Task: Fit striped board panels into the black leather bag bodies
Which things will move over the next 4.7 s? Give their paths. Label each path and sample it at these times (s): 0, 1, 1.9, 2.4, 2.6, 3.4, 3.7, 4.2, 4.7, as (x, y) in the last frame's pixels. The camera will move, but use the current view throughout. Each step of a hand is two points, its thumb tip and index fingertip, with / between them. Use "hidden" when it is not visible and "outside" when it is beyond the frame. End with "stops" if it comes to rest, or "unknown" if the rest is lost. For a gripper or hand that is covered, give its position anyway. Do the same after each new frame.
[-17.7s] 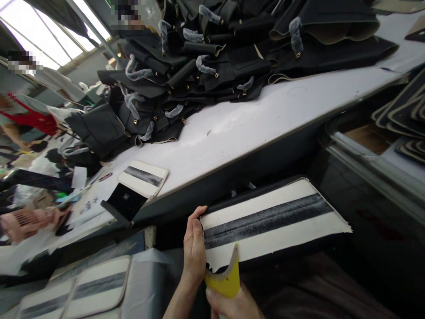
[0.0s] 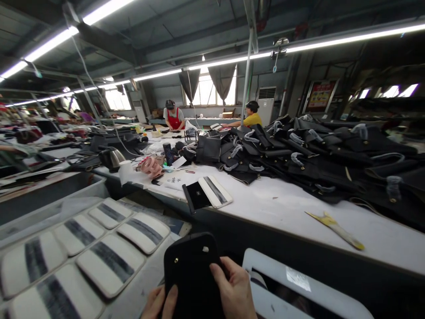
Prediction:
black leather bag body with striped panel: (193, 279) (204, 273) (199, 277) (203, 276) (208, 287) (201, 290) (201, 289) (209, 283) (204, 276)
right hand: (211, 262)/(210, 275) (221, 259)/(221, 268) (208, 264)/(198, 260) (204, 296)/(196, 301) unknown

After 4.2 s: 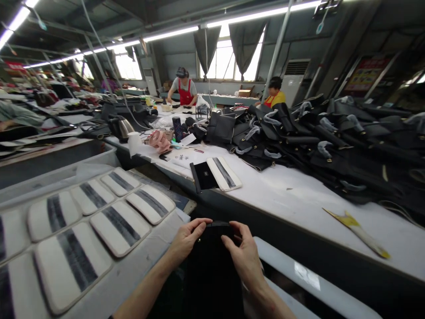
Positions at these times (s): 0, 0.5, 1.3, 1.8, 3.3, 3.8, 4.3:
black leather bag body with striped panel: (212, 269) (207, 260) (208, 263) (209, 263) (207, 256) (206, 265) (203, 261)
left hand: (206, 223)/(212, 223) (204, 229)/(201, 223) (196, 256)/(191, 247) (188, 256)/(192, 251) unknown
right hand: (227, 236)/(229, 224) (223, 253)/(227, 243) (224, 241)/(230, 245) (227, 241)/(230, 244) (223, 250)/(226, 250) (220, 245)/(225, 251) (221, 253)/(223, 250)

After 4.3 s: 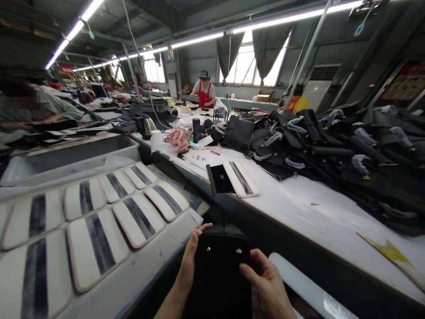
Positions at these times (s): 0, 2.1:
black leather bag body with striped panel: (222, 270) (229, 284)
left hand: (196, 233)/(209, 231) (230, 248)/(225, 231)

